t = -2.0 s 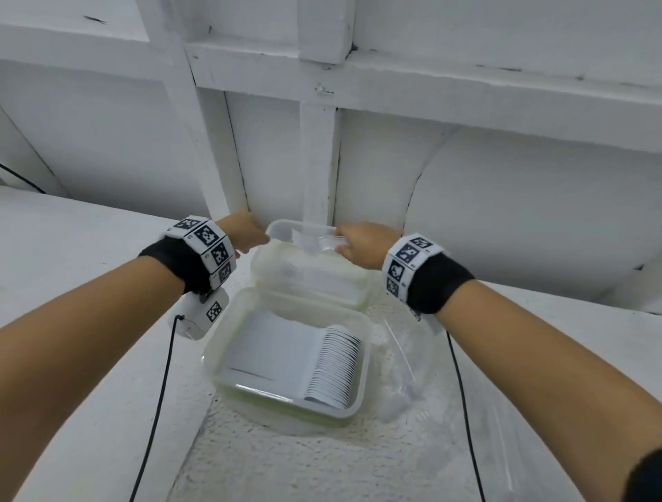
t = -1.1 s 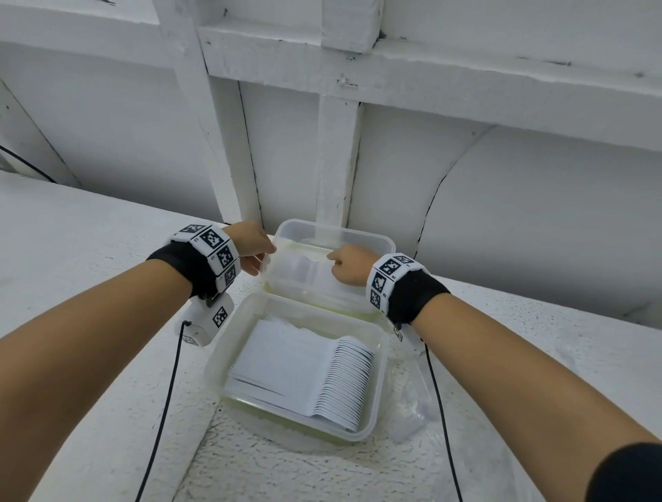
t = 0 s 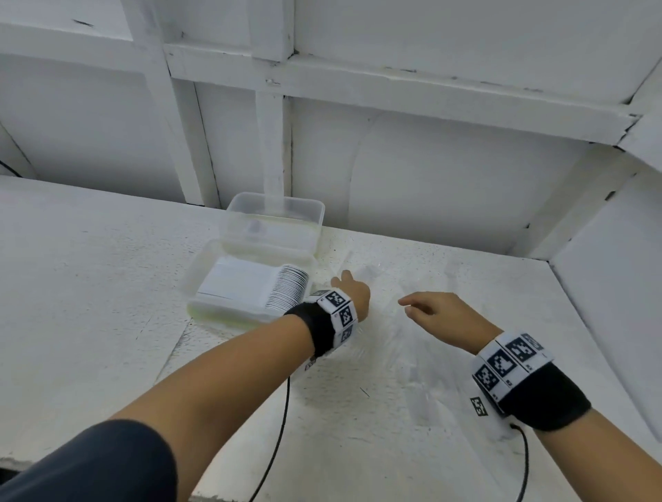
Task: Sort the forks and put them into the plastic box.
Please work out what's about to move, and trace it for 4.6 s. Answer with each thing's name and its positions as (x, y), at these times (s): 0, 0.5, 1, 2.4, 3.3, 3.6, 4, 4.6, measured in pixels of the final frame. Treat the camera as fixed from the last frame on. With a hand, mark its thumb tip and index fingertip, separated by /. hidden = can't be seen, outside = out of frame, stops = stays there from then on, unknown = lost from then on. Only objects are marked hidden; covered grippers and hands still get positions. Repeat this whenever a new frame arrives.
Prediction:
bunch of clear plastic forks: hidden hidden hidden hidden (355, 263) (323, 282) (322, 294) (361, 325)
left hand: (354, 303)/(351, 302) (353, 326)/(352, 329) (333, 328)/(337, 305) (345, 316)/(350, 310) (352, 288)/(348, 294) (321, 305)/(327, 304) (322, 301)/(318, 330) (360, 348)/(346, 353)
right hand: (407, 308)/(396, 302) (417, 323)/(403, 321) (386, 333)/(366, 325) (444, 316)/(427, 317) (422, 306)/(413, 310) (347, 313)/(364, 322) (372, 321)/(369, 328) (427, 336)/(417, 333)

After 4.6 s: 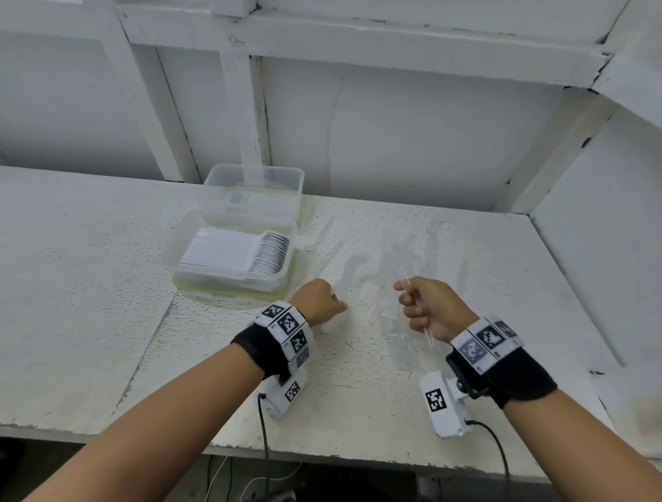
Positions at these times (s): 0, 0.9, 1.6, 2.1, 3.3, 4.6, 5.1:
bunch of clear plastic forks: (342, 283) (295, 239) (274, 252) (308, 248) (325, 275) (329, 276) (321, 278)
left hand: (343, 305)/(329, 309) (290, 261)/(280, 282) (280, 267)/(282, 284) (306, 252)/(315, 280) (332, 280)/(339, 307) (329, 282)/(340, 303) (327, 287)/(335, 302)
right hand: (405, 287)/(395, 285) (346, 297)/(329, 289) (346, 269)/(348, 264) (347, 296)/(353, 297) (337, 273)/(336, 291) (344, 268)/(344, 270) (341, 269)/(341, 274)

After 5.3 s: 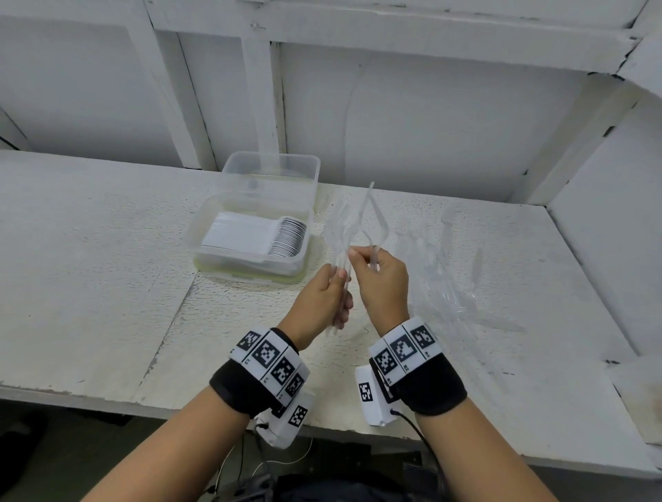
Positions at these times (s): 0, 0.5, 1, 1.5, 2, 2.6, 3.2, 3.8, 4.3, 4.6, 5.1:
bunch of clear plastic forks: (342, 261) (332, 267) (340, 265) (341, 264) (340, 268) (352, 291) (355, 287) (359, 290) (320, 223) (300, 194) (280, 133)
left hand: (344, 266)/(350, 281) (339, 269)/(347, 283) (352, 268)/(360, 268) (347, 279)/(355, 278) (352, 277)/(358, 282) (373, 303)/(362, 304) (361, 271)/(366, 293) (368, 281)/(379, 292) (323, 209)/(335, 207) (312, 182)/(326, 185) (234, 129)/(235, 143)
right hand: (353, 248)/(348, 249) (364, 253)/(366, 256) (351, 259)/(346, 264) (350, 267)/(345, 277) (354, 259)/(348, 282) (354, 228)/(357, 234) (349, 222)/(372, 228) (344, 217)/(352, 219) (331, 239)/(332, 207) (330, 211)/(325, 194) (300, 135)/(299, 136)

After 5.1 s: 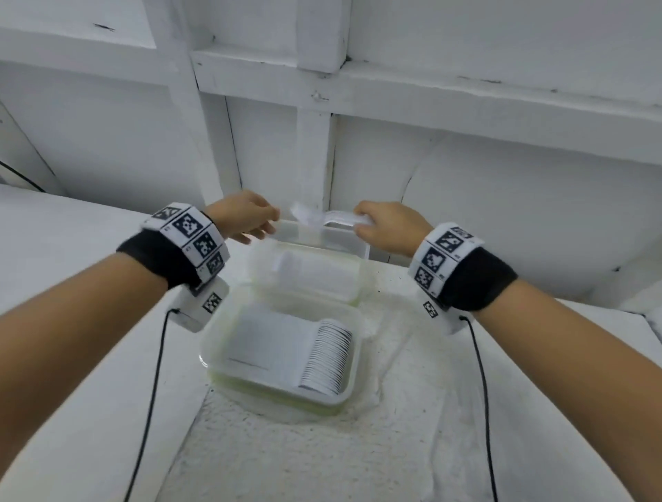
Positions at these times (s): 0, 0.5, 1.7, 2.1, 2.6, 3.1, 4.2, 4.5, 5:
bunch of clear plastic forks: (331, 217) (300, 256) hidden hidden hidden hidden hidden hidden hidden
bunch of clear plastic forks: hidden hidden hidden hidden hidden (357, 468) (422, 461) (427, 467) (390, 421)
left hand: (277, 210)/(276, 224) (259, 243)/(257, 249) (299, 238)/(305, 247) (415, 377)/(417, 363) (396, 392)/(394, 401) (343, 458)/(354, 447) (409, 455)/(428, 446) (426, 473)/(430, 460) (382, 419)/(377, 450)
right hand: (356, 224)/(353, 220) (325, 251)/(322, 248) (418, 310)/(400, 303) (466, 418)/(447, 398) (498, 405)/(475, 395) (385, 338)/(371, 323) (551, 473)/(549, 480) (562, 477)/(557, 481) (488, 467)/(466, 450)

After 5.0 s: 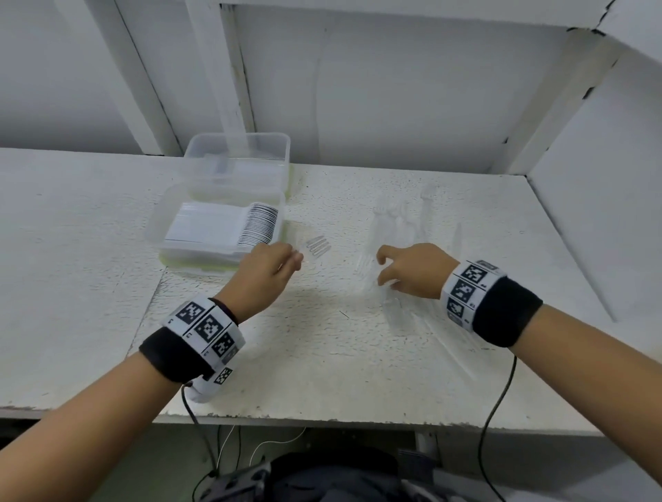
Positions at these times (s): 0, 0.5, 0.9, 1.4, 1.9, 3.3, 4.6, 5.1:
bunch of clear plastic forks: (302, 252) (301, 227) (356, 261) (365, 266) (313, 218) (308, 278) (334, 294) (307, 264)
left hand: (297, 252)/(294, 272) (316, 237)/(306, 248) (358, 270)/(345, 285) (356, 282)/(351, 284) (315, 233)/(317, 249) (310, 272)/(334, 277) (348, 285)/(343, 311) (314, 255)/(328, 268)
right hand: (386, 280)/(374, 277) (407, 245)/(405, 251) (407, 313)/(429, 322) (434, 307)/(448, 321) (396, 261)/(391, 268) (336, 237)/(336, 247) (335, 240)/(364, 250) (339, 252)/(337, 243)

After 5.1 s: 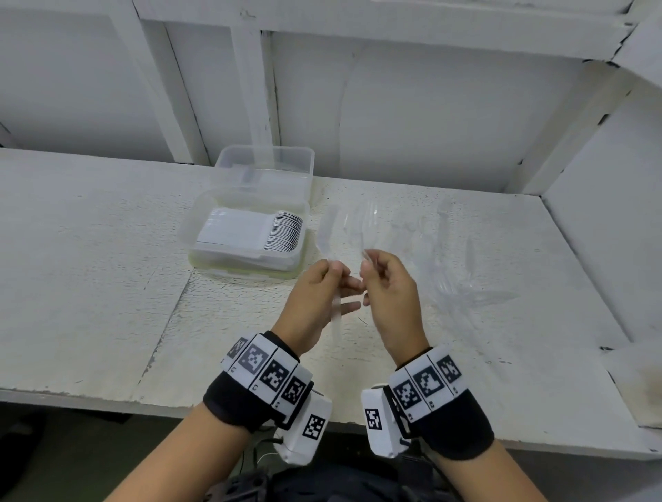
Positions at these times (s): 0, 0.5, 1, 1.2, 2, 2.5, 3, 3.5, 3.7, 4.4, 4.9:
bunch of clear plastic forks: (334, 269) (337, 274) (339, 275) (342, 278) (349, 280) (324, 230) (296, 201) (274, 168) (245, 183) (258, 160) (259, 177)
left hand: (341, 261)/(354, 274) (347, 266)/(362, 272) (350, 270)/(361, 271) (352, 274)/(364, 280) (357, 271)/(371, 275) (320, 214)/(328, 211) (306, 196)/(314, 198) (275, 173)/(272, 184) (270, 184)/(271, 192) (208, 144)/(206, 155) (209, 166)/(217, 176)
right hand: (364, 258)/(363, 250) (348, 267)/(341, 258) (353, 259)/(347, 257) (358, 256)/(343, 254) (366, 249)/(343, 249) (339, 253)/(346, 227) (325, 195)/(328, 199) (281, 187)/(281, 157) (271, 169)/(279, 160) (282, 159)/(276, 154) (277, 187)/(278, 186)

